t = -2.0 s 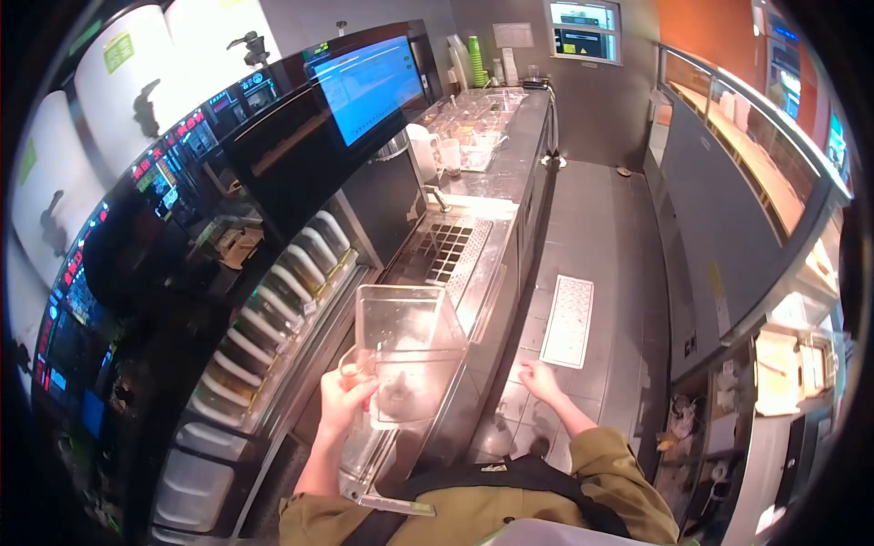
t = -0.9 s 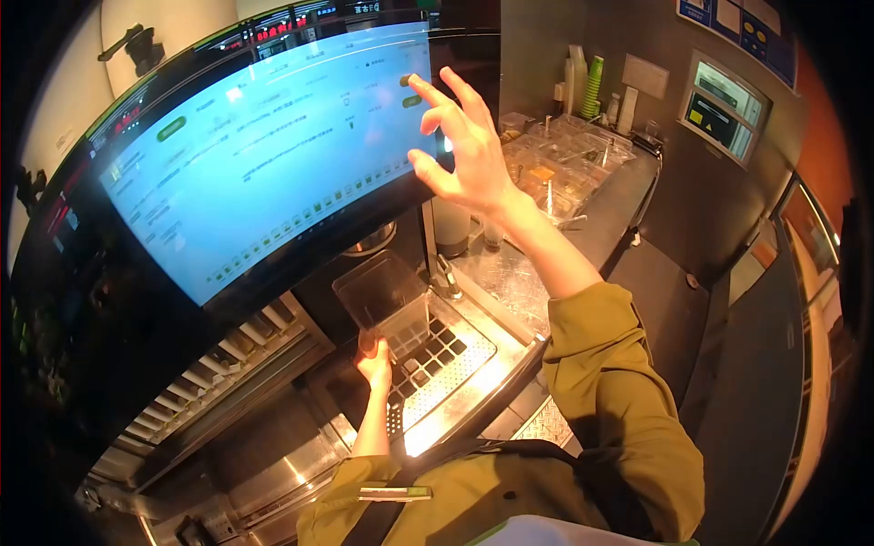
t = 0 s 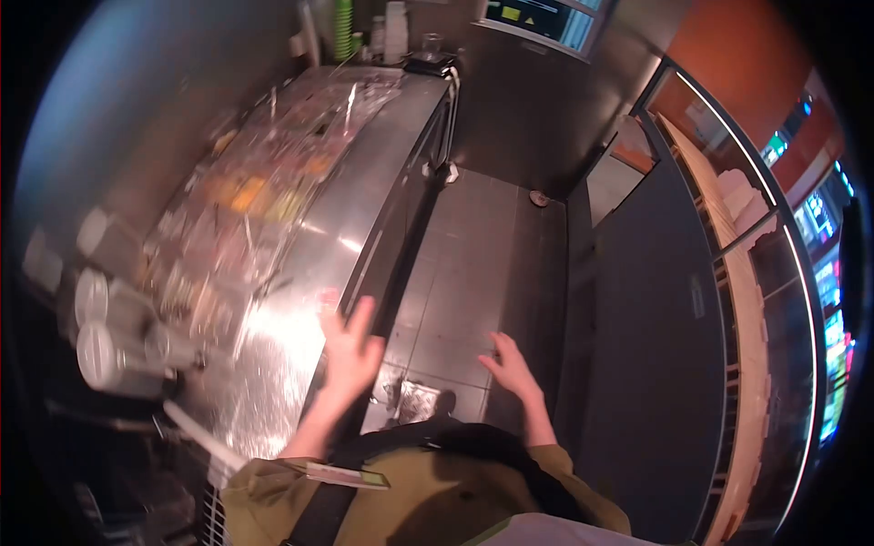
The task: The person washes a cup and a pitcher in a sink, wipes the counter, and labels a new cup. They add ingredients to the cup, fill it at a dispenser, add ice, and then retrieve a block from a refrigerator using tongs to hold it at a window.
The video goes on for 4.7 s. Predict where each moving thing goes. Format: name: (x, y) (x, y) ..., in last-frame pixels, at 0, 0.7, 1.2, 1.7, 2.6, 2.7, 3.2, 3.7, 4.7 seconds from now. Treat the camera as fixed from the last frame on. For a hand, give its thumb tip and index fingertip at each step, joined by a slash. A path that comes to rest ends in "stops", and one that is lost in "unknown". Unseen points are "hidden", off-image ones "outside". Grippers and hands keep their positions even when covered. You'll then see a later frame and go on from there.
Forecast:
short clear plastic cup: (432, 45) (432, 45) (432, 45) (428, 42) (454, 50) (454, 52) (454, 52) (454, 47) (434, 64)
left hand: (370, 347)/(364, 307) (447, 82)/(446, 80) (438, 56)/(428, 56) (440, 50)/(419, 47) (450, 46)/(444, 53) (450, 48)/(445, 55) (452, 49)/(446, 55) (456, 44)/(447, 52) (434, 66)/(422, 58)
right hand: (485, 357)/(497, 334) (484, 99)/(485, 99) (467, 63)/(466, 63) (454, 65)/(455, 63) (454, 64)/(454, 62) (454, 64)/(454, 62) (461, 53)/(461, 52) (459, 40)/(454, 37) (460, 63)/(456, 62)

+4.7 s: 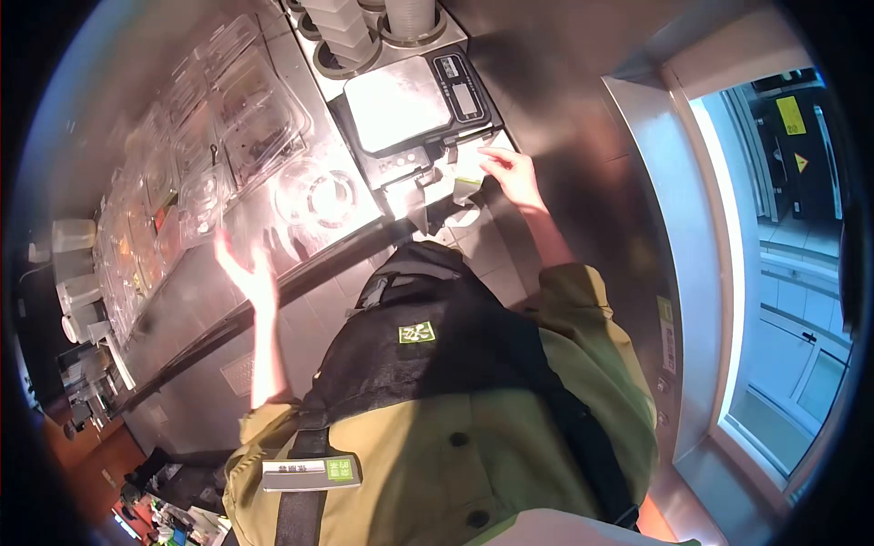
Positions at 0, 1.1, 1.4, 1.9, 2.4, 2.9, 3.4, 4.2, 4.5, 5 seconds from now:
tall frosted cup with snowflake logo: hidden hidden (95, 128) (104, 315) (142, 355) (130, 388) (113, 332) (96, 308) (91, 306) (89, 269)
white and green order label: (471, 167) (483, 76) (142, 152) (102, 309) (143, 366) hidden hidden hidden (91, 314) (91, 277)
clear square bin lid: hidden hidden hidden (107, 223) (107, 223) (106, 222) (113, 186) (115, 179) stops
right hand: (481, 166)/(479, 151) (520, 68)/(538, 48) (137, 116)/(154, 49) (95, 308)/(98, 279) (130, 349)/(127, 336) (111, 232)/(113, 225) (109, 194)/(110, 190) (114, 214)/(113, 210) (109, 216)/(109, 212) (112, 210)/(117, 207)

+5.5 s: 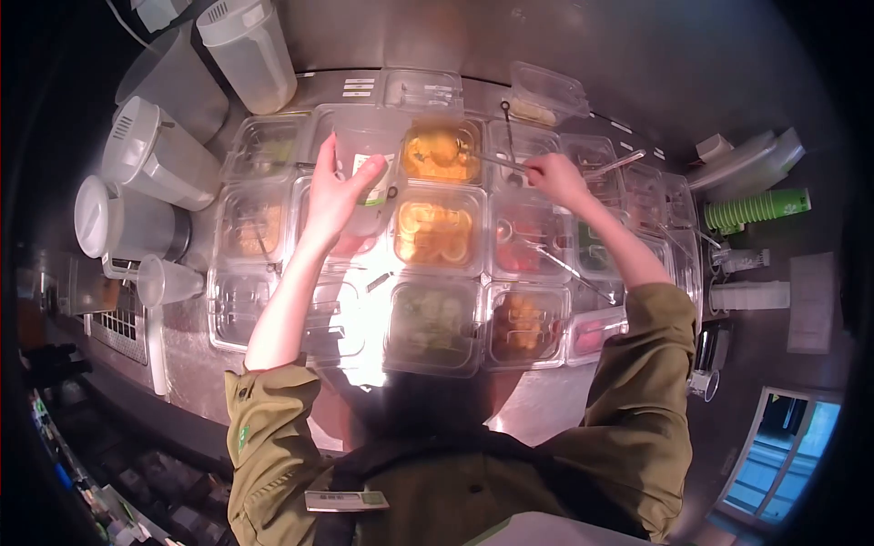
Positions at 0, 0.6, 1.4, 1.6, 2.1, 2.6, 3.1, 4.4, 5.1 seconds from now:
tall frosted cup with snowflake logo: (361, 171) (359, 203) (447, 122) (423, 123) (250, 275) (237, 301) (241, 298) (289, 263) (257, 449)
white and green order label: (370, 180) (366, 209) (317, 250) (303, 262) (266, 297) (234, 299) (251, 299) hidden hidden
metal fruit ladle: (481, 156) (475, 164) (517, 116) (519, 110) (448, 164) (434, 167) (434, 167) (434, 167) hidden
clear square bin lid: (340, 216) (340, 216) (340, 216) (340, 216) (340, 216) (335, 208) (436, 236) (440, 266) (454, 241)
black measuring spoon: (357, 217) (357, 217) (357, 217) (357, 217) (357, 217) (357, 217) (357, 217) (328, 255) (349, 236)
left hand: (381, 162)/(347, 134) (379, 194)/(349, 163) (460, 141)/(414, 95) (442, 137)/(402, 99) (229, 300)/(217, 247) (192, 298)/(218, 273) (225, 293)/(214, 281) (304, 288)/(252, 252) (283, 449)/(224, 442)
right hand: (532, 173)/(528, 173) (525, 187)/(522, 186) (593, 189)/(587, 167) (595, 179)/(582, 169) (492, 177)/(491, 166) (336, 226)/(336, 213) (433, 252)/(433, 241) (348, 258)/(325, 252) (473, 271)/(476, 257)

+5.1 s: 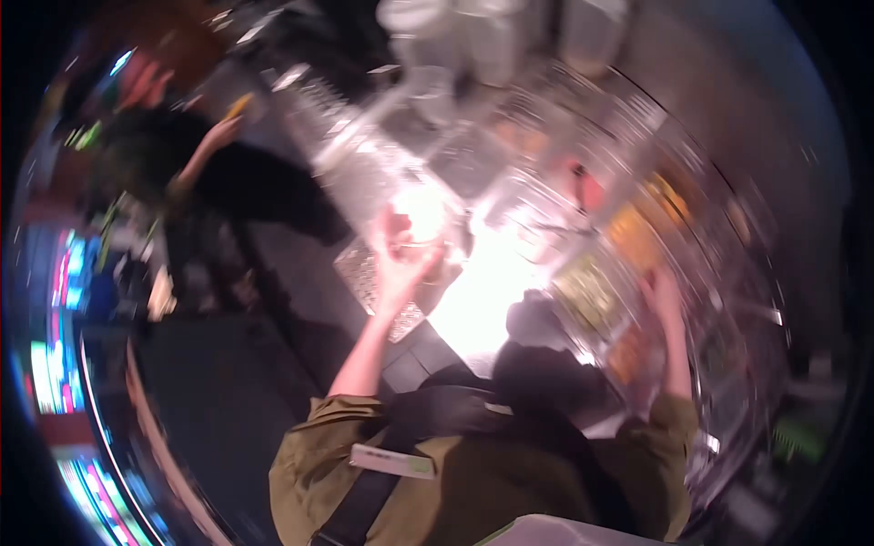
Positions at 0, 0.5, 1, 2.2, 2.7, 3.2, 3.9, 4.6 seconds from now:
tall frosted cup with snowflake logo: (414, 235) (399, 212) (428, 104) hidden hidden (479, 14) (481, 23) (270, 136)
clear square bin lid: (645, 253) (607, 206) hidden (582, 173) (582, 173) (582, 173) (582, 173) hidden
round white slotted pitcher lid: outside outside outside hidden (569, 79) stops
left hand: (438, 252)/(388, 208) (407, 237)/(380, 182) (416, 133)/(430, 85) unknown
right hand: (642, 282)/(651, 275) (612, 224)/(618, 221) (481, 1)/outside unknown

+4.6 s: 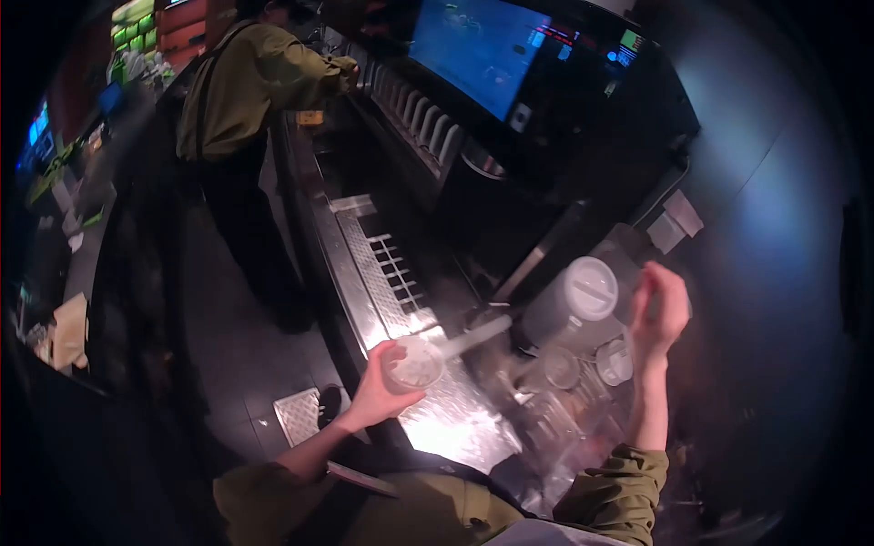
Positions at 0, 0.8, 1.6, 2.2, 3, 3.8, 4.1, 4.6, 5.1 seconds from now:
tall frosted cup with snowflake logo: (412, 366) (335, 225) (354, 205) (474, 206) (467, 190) (469, 187) stops
left hand: (421, 395)/(392, 342) (333, 256)/(343, 216) (355, 228)/(367, 190) (479, 219)/(484, 174) (465, 199)/(472, 157) (467, 197)/(471, 153) (469, 194)/(471, 151) (476, 195)/(478, 155) (470, 191)/(473, 149)
right hand: (642, 282)/(651, 266) (404, 108)/(415, 88) (400, 104)/(411, 91) (414, 130)/(415, 109) (430, 91)/(431, 75) (428, 88)/(425, 71) (430, 93)/(426, 80) (425, 89)/(421, 79) (432, 92)/(427, 82)

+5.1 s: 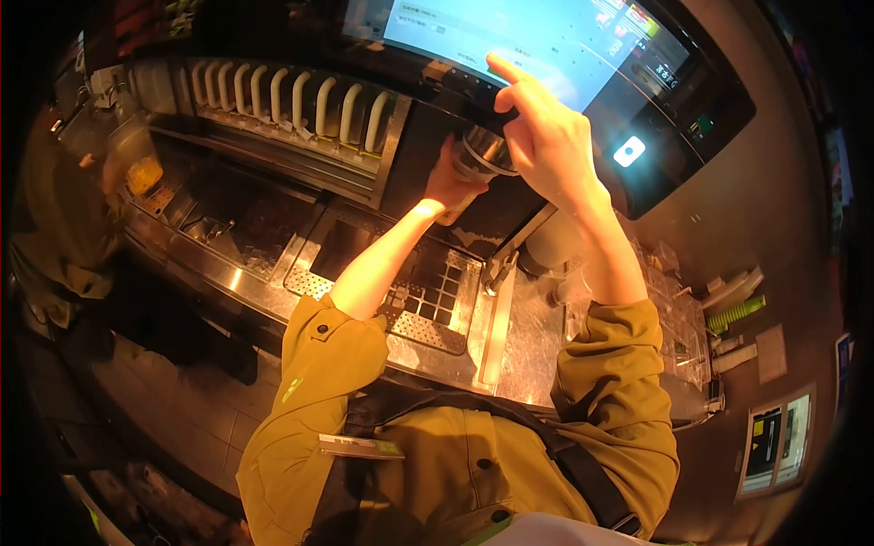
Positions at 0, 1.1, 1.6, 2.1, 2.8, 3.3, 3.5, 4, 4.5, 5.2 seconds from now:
tall frosted cup with snowflake logo: (470, 175) (462, 180) (465, 177) (462, 177) (458, 189) (545, 324) (565, 335) (573, 330) stops
clear square bin lid: hidden hidden hidden hidden hidden (623, 334) (623, 334) (620, 333) (634, 293) (639, 291)
left hand: (485, 189)/(448, 132) (482, 182)/(454, 127) (486, 181)/(458, 124) (485, 182)/(457, 126) (479, 194)/(451, 143) (552, 340)/(536, 295) (568, 344)/(551, 319) (620, 357)/(616, 345) (613, 316)/(616, 306) (624, 312)/(624, 303)
right hand: (516, 123)/(510, 109) (489, 120)/(495, 112) (491, 118)/(497, 107) (482, 114)/(489, 106) (684, 243)/(700, 221) (678, 363)/(677, 361) (659, 350)/(660, 347) (621, 339)/(621, 332) (636, 302)/(635, 294) (638, 333)/(640, 329)

